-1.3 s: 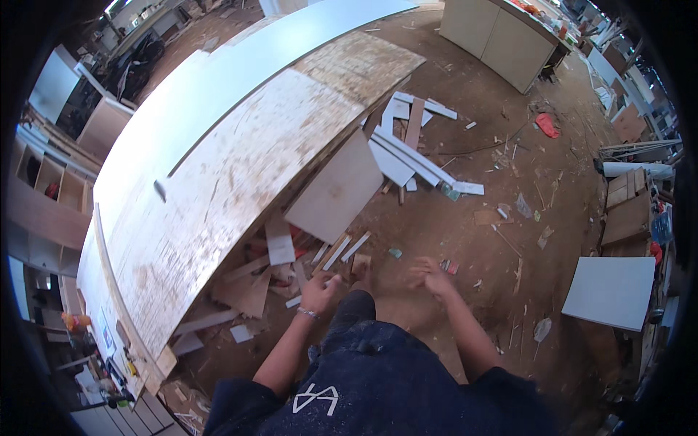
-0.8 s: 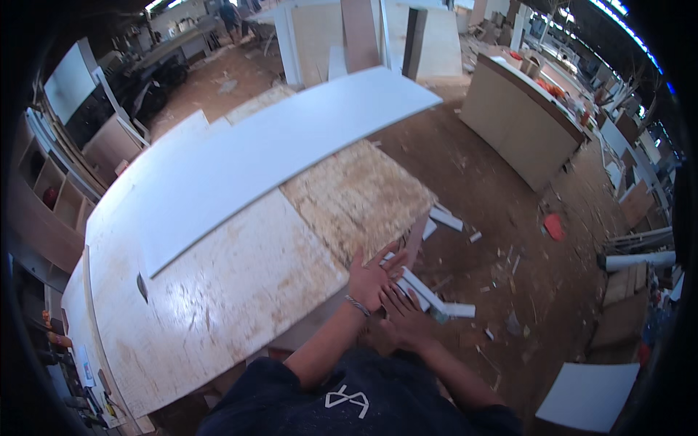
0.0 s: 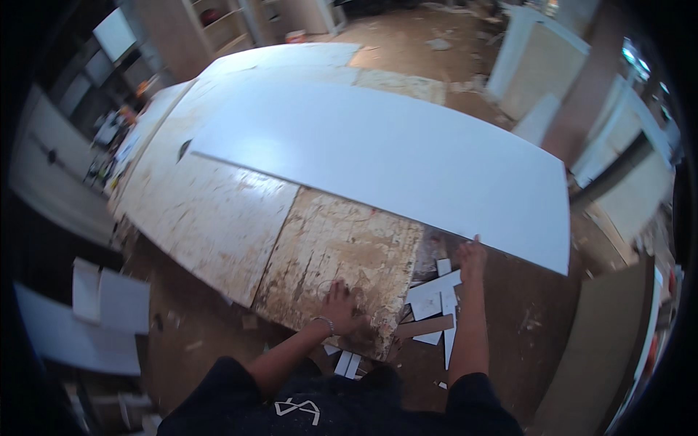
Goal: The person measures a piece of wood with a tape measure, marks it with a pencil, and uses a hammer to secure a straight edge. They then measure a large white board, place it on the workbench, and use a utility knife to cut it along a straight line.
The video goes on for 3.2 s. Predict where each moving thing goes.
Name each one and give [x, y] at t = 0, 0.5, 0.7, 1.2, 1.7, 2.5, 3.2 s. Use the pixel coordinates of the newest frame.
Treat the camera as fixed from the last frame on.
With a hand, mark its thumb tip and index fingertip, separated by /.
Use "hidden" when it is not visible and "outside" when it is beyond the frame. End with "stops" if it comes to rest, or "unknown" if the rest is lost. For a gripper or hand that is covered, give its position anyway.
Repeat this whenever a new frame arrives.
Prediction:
large white board: [398, 153] [381, 165] [383, 178] [394, 232] [324, 295] [262, 273] [229, 260]
left hand: [361, 319]/[348, 286] [364, 328]/[353, 288] [352, 300]/[337, 274] [298, 262]/[303, 270] [248, 353]/[255, 348] [159, 318]/[166, 315] [139, 291]/[145, 288]
right hand: [472, 239]/[468, 239] [465, 219]/[457, 219] [485, 244]/[475, 243] unknown

